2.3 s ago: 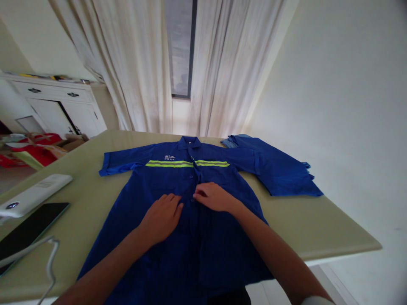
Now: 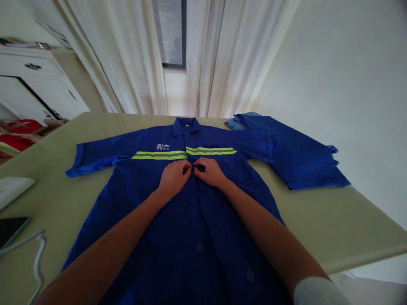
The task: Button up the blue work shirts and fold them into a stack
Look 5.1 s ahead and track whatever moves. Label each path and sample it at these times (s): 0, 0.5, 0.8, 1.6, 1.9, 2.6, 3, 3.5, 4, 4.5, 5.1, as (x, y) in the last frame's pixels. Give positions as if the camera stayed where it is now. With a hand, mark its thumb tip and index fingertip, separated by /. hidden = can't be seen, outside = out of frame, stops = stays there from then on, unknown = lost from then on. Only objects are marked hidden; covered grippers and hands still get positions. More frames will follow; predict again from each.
left hand: (190, 169)/(191, 169) (190, 167)/(190, 166) (191, 165)/(189, 165) (187, 162)/(185, 160) (189, 165)/(194, 162) (191, 196)/(192, 195) (190, 192)/(194, 193) (190, 191)/(192, 191) (190, 192)/(191, 191) (193, 191)/(193, 190) (190, 192)/(188, 189)
right hand: (194, 170)/(191, 168) (193, 167)/(192, 167) (193, 167)/(192, 167) (192, 168)/(189, 165) (196, 189)/(198, 173) (203, 189)/(202, 186) (198, 192)/(198, 190) (198, 193)/(195, 193) (197, 192)/(190, 194) (197, 190)/(192, 190) (195, 192)/(190, 190)

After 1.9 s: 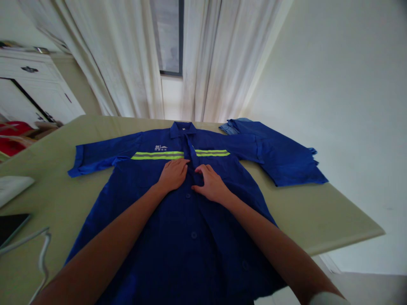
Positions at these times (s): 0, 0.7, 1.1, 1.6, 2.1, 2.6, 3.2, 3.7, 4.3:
left hand: (186, 165)/(190, 162) (188, 193)/(189, 192) (187, 189)/(190, 190) (187, 188)/(189, 188) (187, 189)/(188, 188) (189, 188)/(190, 187) (187, 189)/(185, 186) (188, 186)/(184, 182) (188, 185)/(182, 182)
right hand: (193, 186)/(194, 172) (199, 186)/(198, 183) (194, 189)/(194, 187) (194, 190)/(192, 190) (193, 188)/(187, 190) (194, 187)/(189, 187) stops

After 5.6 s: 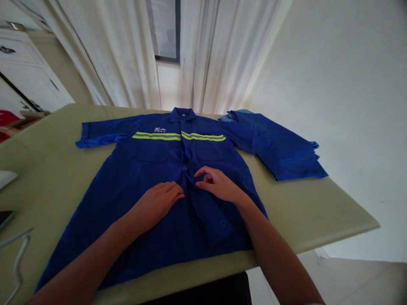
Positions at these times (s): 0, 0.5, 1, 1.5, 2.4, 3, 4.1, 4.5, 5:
blue work shirt with reflective stripe: (184, 169) (184, 169) (183, 170) (183, 171) (184, 171) (184, 172) (181, 181) (182, 191) (184, 209)
left hand: (183, 195)/(182, 196) (181, 197)/(187, 196) (182, 195)/(188, 193) (182, 200)/(188, 197) (184, 189)/(182, 186) (183, 190)/(179, 186) (175, 262)/(181, 234) (182, 278)/(182, 259) (205, 284)/(202, 275)
right hand: (195, 185)/(196, 178) (195, 196)/(199, 192) (196, 194)/(193, 188) (191, 192)/(191, 192) (186, 194)/(188, 197) (184, 198)/(182, 199) (223, 256)/(216, 233) (237, 280)/(227, 261) (224, 268)/(217, 236)

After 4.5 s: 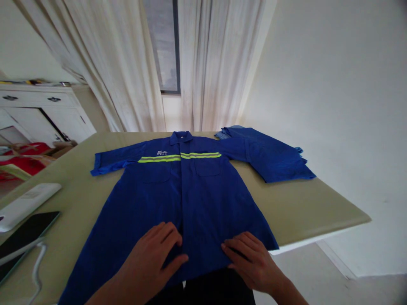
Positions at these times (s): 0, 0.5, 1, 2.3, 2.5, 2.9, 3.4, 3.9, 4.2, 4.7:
blue work shirt with reflective stripe: (182, 191) (184, 205) stops
left hand: (184, 260)/(184, 248) (202, 262)/(200, 258) (190, 178)/(187, 168) (188, 179)/(184, 169) (188, 179)/(185, 169) (188, 179)/(185, 170) (119, 170)/(101, 167) unknown
right hand: (230, 262)/(221, 247) (218, 251)/(212, 226) (211, 240)/(206, 214) (216, 164)/(213, 163) (226, 158)/(225, 155) (223, 161)/(222, 159) (215, 164)/(217, 157) stops

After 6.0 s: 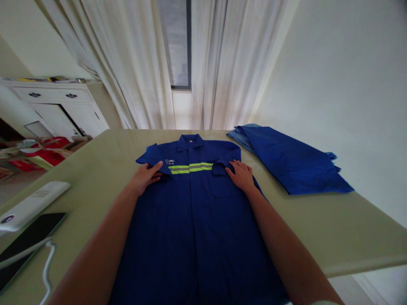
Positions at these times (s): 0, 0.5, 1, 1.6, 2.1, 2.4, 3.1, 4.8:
left hand: (164, 166)/(158, 167) (156, 164)/(151, 165) (172, 174)/(170, 166) (144, 169)/(141, 164) (145, 169)/(145, 165) (145, 169)/(142, 163) (140, 168)/(140, 164) (180, 141)/(177, 136)
right hand: (227, 168)/(230, 162) (227, 167)/(230, 162) (228, 164)/(230, 155) (232, 164)/(229, 159) (210, 167)/(211, 165) (172, 173)/(176, 168) (170, 174)/(169, 170) (200, 141)/(202, 136)

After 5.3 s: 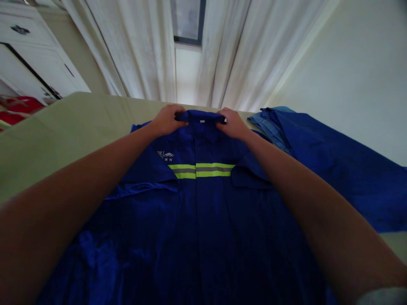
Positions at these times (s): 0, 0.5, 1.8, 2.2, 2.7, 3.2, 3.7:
left hand: (188, 126)/(188, 121) (172, 135)/(171, 130) (134, 130)/(137, 128) (134, 133)/(137, 131) (154, 137)/(153, 131) (194, 161)/(196, 147) (221, 167)/(225, 157)
right hand: (219, 128)/(214, 122) (210, 140)/(210, 136) (174, 149)/(175, 149) (169, 159)/(169, 156) (182, 130)/(181, 136) (259, 171)/(260, 158) (263, 171)/(262, 163)

